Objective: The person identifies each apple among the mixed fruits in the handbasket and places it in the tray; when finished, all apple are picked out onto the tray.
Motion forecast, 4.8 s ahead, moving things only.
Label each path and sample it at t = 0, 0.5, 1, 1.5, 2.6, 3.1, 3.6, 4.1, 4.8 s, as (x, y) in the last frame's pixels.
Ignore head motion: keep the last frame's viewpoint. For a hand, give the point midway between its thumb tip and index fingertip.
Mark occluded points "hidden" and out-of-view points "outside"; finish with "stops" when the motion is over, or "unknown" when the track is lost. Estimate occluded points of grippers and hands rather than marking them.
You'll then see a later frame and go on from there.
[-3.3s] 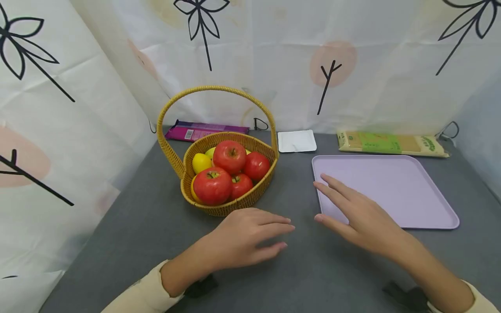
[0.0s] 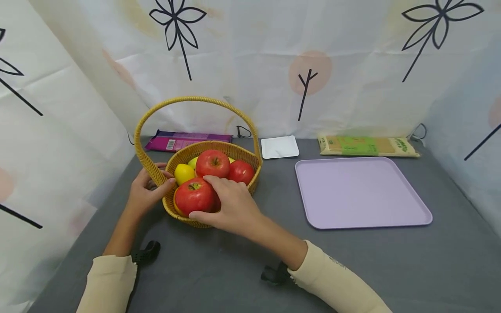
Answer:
red apple: (195, 197) (195, 196) (193, 199) (198, 197) (229, 187) (246, 179) (267, 166) (296, 150) (312, 158)
right hand: (195, 198) (192, 197) (190, 200) (195, 198) (227, 187) (246, 177) (268, 164) (298, 147) (314, 155)

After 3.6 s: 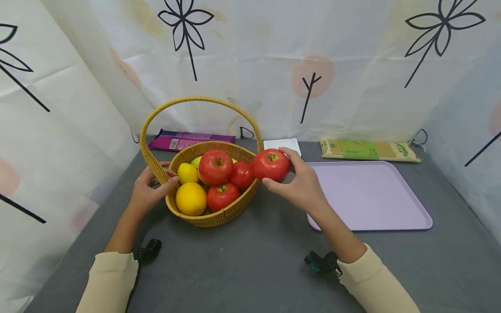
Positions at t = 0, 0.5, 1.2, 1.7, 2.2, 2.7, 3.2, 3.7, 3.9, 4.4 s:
red apple: (271, 166) (300, 152) (314, 160) (312, 164) stops
right hand: (271, 165) (301, 149) (316, 157) (314, 162) (312, 163) (313, 160) (305, 155) (273, 169) (254, 177) (222, 173)

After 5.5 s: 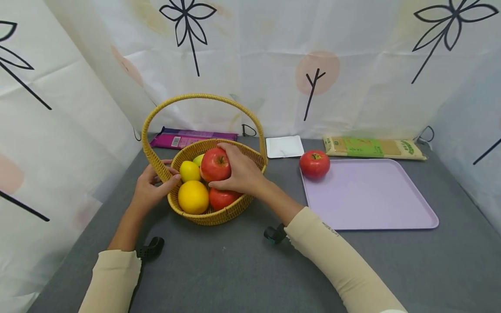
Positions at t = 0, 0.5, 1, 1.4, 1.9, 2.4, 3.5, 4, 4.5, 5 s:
red apple: (216, 164) (216, 165) (218, 164) (222, 165) (234, 167) (246, 169) (280, 163) (304, 156) (339, 142) (351, 147)
right hand: (212, 164) (211, 164) (215, 162) (217, 163) (228, 164) (242, 167) (278, 162) (304, 153) (340, 138) (352, 142)

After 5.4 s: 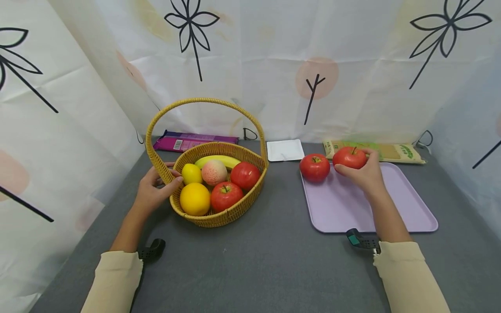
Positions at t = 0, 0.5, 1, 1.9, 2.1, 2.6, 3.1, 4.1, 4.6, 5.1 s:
red apple: (227, 197) (227, 197) (227, 197) (227, 197) (227, 197) (227, 197) (223, 194) (218, 185) (214, 178) (219, 172)
right hand: (352, 156) (347, 163) (347, 163) (298, 159) (264, 171) (224, 201) (218, 198) (212, 186) (209, 178) (214, 171)

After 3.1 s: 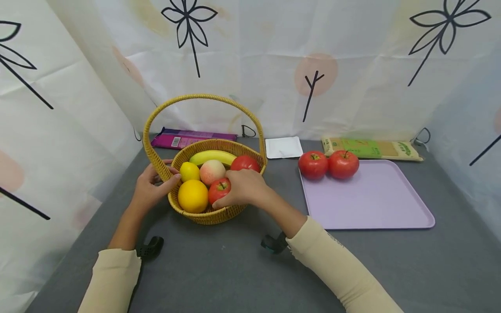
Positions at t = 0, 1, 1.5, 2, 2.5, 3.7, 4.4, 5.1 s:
red apple: (222, 191) (216, 183) (212, 175) (218, 170) (224, 163) (245, 166) (265, 166) (290, 161)
right hand: (217, 196) (211, 183) (208, 176) (212, 168) (220, 161) (242, 163) (262, 164) (290, 157)

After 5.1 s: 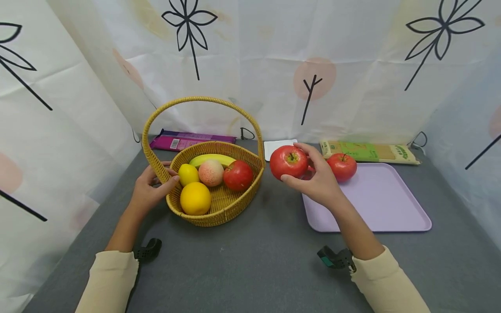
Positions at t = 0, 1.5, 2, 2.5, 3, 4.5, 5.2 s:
red apple: (289, 163) (373, 152) (375, 164) (374, 167) stops
right hand: (288, 160) (376, 144) (380, 155) (379, 160) (385, 154) (235, 177) (230, 176)

